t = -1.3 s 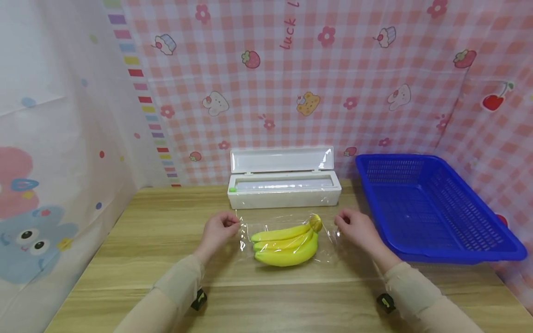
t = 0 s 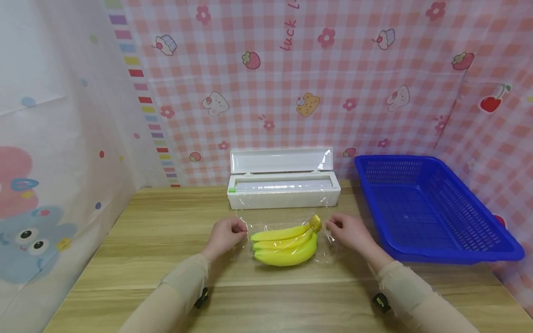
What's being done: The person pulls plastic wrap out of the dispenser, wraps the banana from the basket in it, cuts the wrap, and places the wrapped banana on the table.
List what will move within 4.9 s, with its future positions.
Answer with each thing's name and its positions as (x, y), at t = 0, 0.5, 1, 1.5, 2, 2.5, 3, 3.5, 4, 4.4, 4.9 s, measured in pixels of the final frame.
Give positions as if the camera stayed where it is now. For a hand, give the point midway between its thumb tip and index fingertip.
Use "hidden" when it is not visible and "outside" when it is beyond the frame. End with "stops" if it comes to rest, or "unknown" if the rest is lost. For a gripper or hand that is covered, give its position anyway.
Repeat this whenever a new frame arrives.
left hand: (245, 230) (238, 229) (237, 221) (260, 247) (268, 257) (268, 250) (268, 249) stops
right hand: (325, 224) (329, 216) (318, 217) (304, 243) (301, 244) (300, 242) (303, 238) stops

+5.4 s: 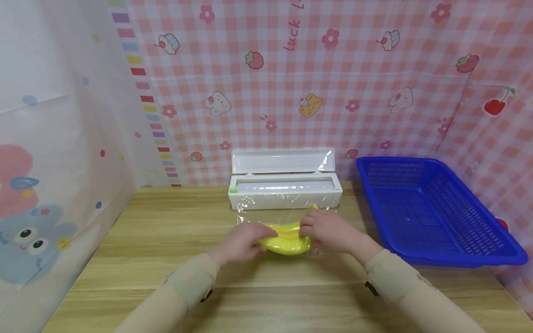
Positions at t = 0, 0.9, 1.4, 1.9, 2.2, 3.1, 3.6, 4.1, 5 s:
yellow banana bunch: (286, 240) (282, 225) (280, 221) stops
clear plastic wrap sheet: (284, 219) (282, 212) (282, 208) (282, 207) (281, 206) (282, 205) (282, 204) (283, 204) (277, 204)
left hand: (270, 238) (266, 219) (264, 212) (260, 206) (259, 204) (258, 199) (257, 198) (256, 199) (252, 199)
right hand: (304, 235) (298, 218) (295, 213) (292, 210) (291, 210) (291, 209) (290, 207) stops

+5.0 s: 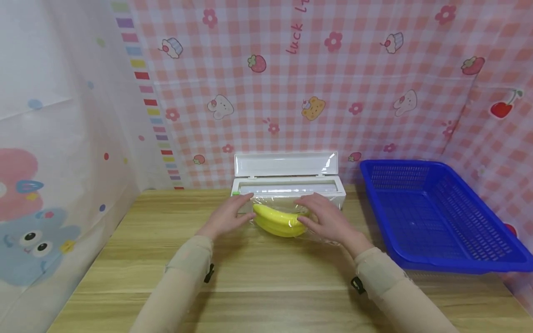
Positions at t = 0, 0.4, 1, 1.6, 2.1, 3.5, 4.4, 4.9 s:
left hand: (254, 202) (250, 196) (243, 189) (240, 190) (242, 190) stops
right hand: (293, 208) (292, 202) (291, 193) (284, 198) (276, 195) (268, 183) (256, 173) (252, 172)

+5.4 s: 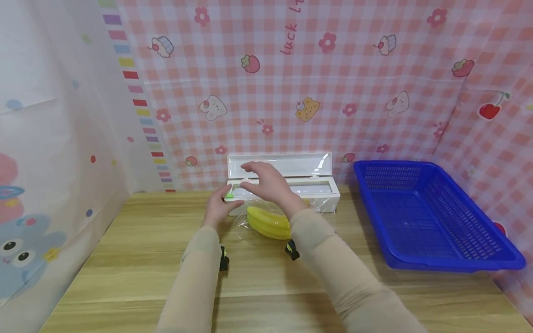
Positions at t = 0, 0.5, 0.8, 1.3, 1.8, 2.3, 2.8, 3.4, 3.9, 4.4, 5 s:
right hand: (241, 175) (236, 182) (231, 185) (229, 187) (229, 191) (228, 194) stops

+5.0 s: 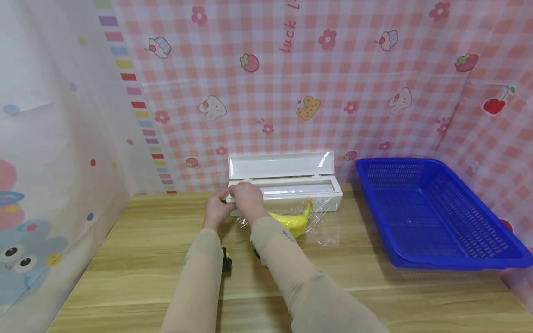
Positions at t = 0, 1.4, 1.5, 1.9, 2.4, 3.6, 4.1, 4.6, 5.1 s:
right hand: (233, 195) (241, 195) (242, 195) (245, 194) (249, 194) (261, 194) (267, 194) (273, 193) (278, 193)

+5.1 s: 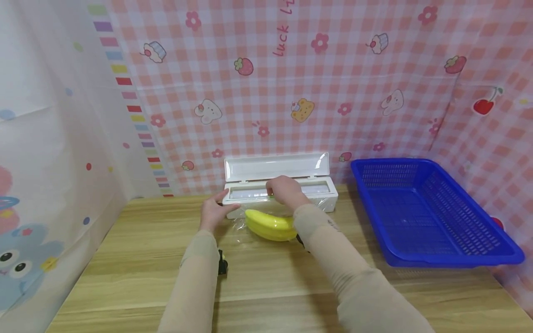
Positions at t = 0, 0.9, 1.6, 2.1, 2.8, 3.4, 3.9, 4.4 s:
right hand: (274, 195) (277, 195) (280, 194) (280, 194) (282, 194) (283, 193) (284, 193) (287, 192)

